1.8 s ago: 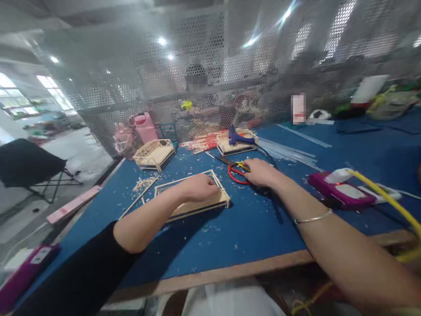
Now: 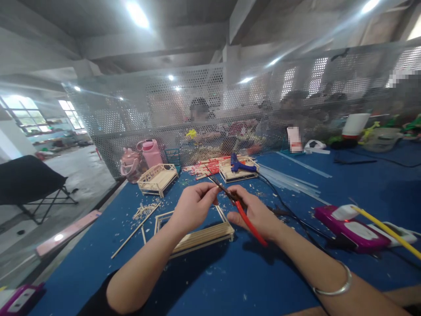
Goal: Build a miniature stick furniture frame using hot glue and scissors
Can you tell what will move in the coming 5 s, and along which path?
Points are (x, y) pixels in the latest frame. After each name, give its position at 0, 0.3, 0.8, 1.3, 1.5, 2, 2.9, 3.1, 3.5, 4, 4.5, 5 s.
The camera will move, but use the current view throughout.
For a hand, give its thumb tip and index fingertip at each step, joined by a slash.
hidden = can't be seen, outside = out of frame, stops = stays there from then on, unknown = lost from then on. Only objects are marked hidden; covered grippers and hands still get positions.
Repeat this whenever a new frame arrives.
rectangular wooden stick frame: (194, 228) (194, 228) (194, 228) (194, 228) (194, 228) (194, 230) (190, 238) (190, 237) (190, 219) (195, 221) stops
scissors with red and yellow handles: (237, 202) (236, 199) (239, 203) (249, 203) (251, 205) (258, 216) stops
left hand: (218, 187)/(223, 198) (220, 190)/(224, 199) (221, 193)/(224, 205) (210, 198)/(219, 195) (213, 206)/(220, 196) (213, 222)/(217, 201) (165, 243)/(158, 222) (166, 244)/(159, 220) (166, 232)/(153, 205) (173, 242)/(162, 227) (173, 239)/(162, 227) (172, 237)/(163, 237)
right hand: (224, 215)/(226, 198) (223, 206)/(234, 205) (232, 211)/(236, 207) (247, 211)/(252, 210) (249, 207)/(257, 209) (218, 219)/(214, 222) (220, 229)/(223, 232) (221, 228)/(222, 230) (230, 230)/(226, 218) (229, 223)/(230, 224) (237, 225)/(233, 222) (235, 222)/(233, 222)

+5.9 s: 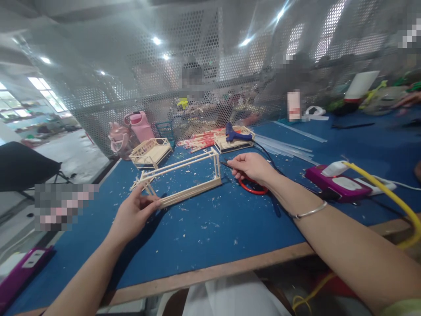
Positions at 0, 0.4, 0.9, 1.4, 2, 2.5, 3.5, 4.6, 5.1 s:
rectangular wooden stick frame: (182, 178) (180, 176) (180, 177) (183, 179) (182, 179) (179, 179) (180, 180) (185, 190) (186, 188)
blue hot glue gun: (234, 134) (234, 134) (234, 134) (234, 134) (234, 134) (234, 134) (231, 130) (253, 152) (247, 150)
left hand: (165, 199)/(156, 184) (156, 193)/(142, 177) (156, 194)/(141, 177) (151, 193)/(146, 179) (156, 196)/(145, 178) (148, 191)/(143, 181) (158, 195)/(149, 183) (161, 197)/(153, 189) (152, 198)/(156, 203)
right hand: (226, 163)/(233, 168) (223, 168)/(227, 171) (219, 165)/(230, 168) (231, 164)/(234, 157) (235, 155)/(242, 159) (223, 151)/(223, 149) (228, 134)/(232, 129) (245, 153)/(248, 165) (240, 154)/(248, 170)

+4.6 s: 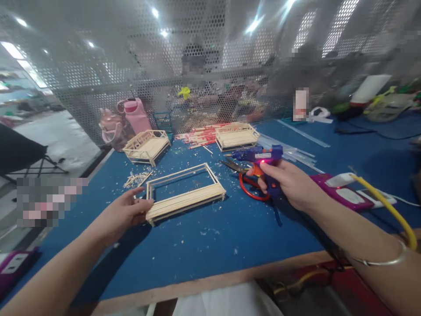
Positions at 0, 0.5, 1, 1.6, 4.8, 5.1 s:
blue hot glue gun: (263, 159) (256, 156) (259, 163) (261, 171) hidden hidden
left hand: (158, 200)/(149, 188) (148, 201)/(152, 205) (152, 179)/(157, 178) (201, 202)/(200, 195) (151, 197)/(153, 184) (152, 197)/(154, 184)

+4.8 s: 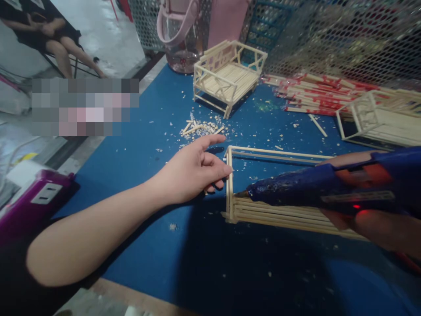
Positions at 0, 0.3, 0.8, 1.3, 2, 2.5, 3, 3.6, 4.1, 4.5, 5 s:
rectangular wooden stick frame: (293, 191) (292, 191) (299, 192) (284, 187) (294, 183) (340, 210) (325, 187) (320, 184) (343, 208) (363, 210) (366, 207)
blue hot glue gun: hidden hidden hidden outside (397, 116) stops
left hand: (232, 169)/(227, 142) (234, 169)/(228, 142) (229, 152)/(223, 138) (236, 127)/(217, 124) (299, 155)/(285, 156) (392, 275)/(381, 246) (341, 224)/(313, 221) (333, 221)/(312, 218) (246, 272)/(243, 253) (275, 226)/(270, 174) (294, 240)/(279, 189)

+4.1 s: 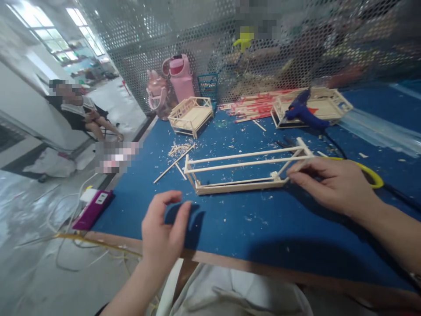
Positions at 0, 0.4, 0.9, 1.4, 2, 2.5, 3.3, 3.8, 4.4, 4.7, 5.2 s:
rectangular wooden stick frame: (245, 169) (242, 166) (253, 165) (255, 166) (239, 159) (232, 158) (234, 157) (236, 156) (241, 159) (238, 157) (242, 159)
left hand: (187, 202)/(183, 193) (201, 182)/(205, 162) (208, 185)/(212, 168) (210, 184)/(213, 169) (201, 170)/(202, 157) (201, 162)/(199, 154) (259, 165)/(251, 171) (255, 166)/(251, 172) (220, 157)/(223, 137) (202, 148)/(198, 156) (179, 123)/(173, 132)
right hand: (291, 172)/(292, 179) (286, 177)/(305, 187) (218, 185)/(211, 184) (223, 186)/(209, 187) (243, 224)/(239, 223) (354, 176)/(346, 171) (285, 149)/(281, 156) (290, 150)/(284, 155) (285, 149)/(283, 156) (284, 149)/(281, 156) (286, 146)/(283, 152)

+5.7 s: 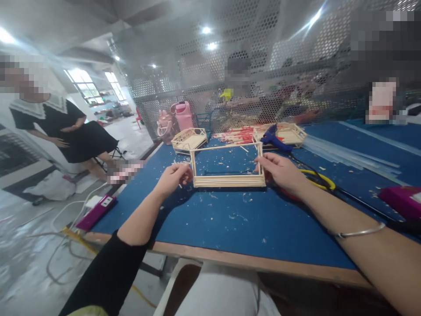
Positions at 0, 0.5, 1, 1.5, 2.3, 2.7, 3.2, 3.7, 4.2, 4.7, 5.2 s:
rectangular wooden stick frame: (228, 165) (228, 167) (227, 168) (226, 168) (230, 170) (219, 166) (217, 169) (220, 168) (222, 167) (218, 167) (217, 171)
left hand: (192, 163)/(190, 176) (199, 169)/(196, 174) (194, 181)/(203, 175) (194, 182)/(197, 182) (174, 163)/(179, 161) (225, 184)/(225, 176) (248, 181)/(250, 187) (242, 203)/(249, 206) (244, 205)/(255, 210) (250, 182)/(249, 186) (249, 188)/(248, 191)
right hand: (254, 159)/(258, 168) (252, 159)/(254, 165) (253, 160)/(257, 166) (249, 162)/(255, 166) (252, 161)/(255, 166) (250, 164)/(251, 165) (257, 175)/(258, 170) (255, 171)/(257, 167) (253, 167)/(256, 167) (254, 171)/(258, 170) (257, 178)/(260, 174)

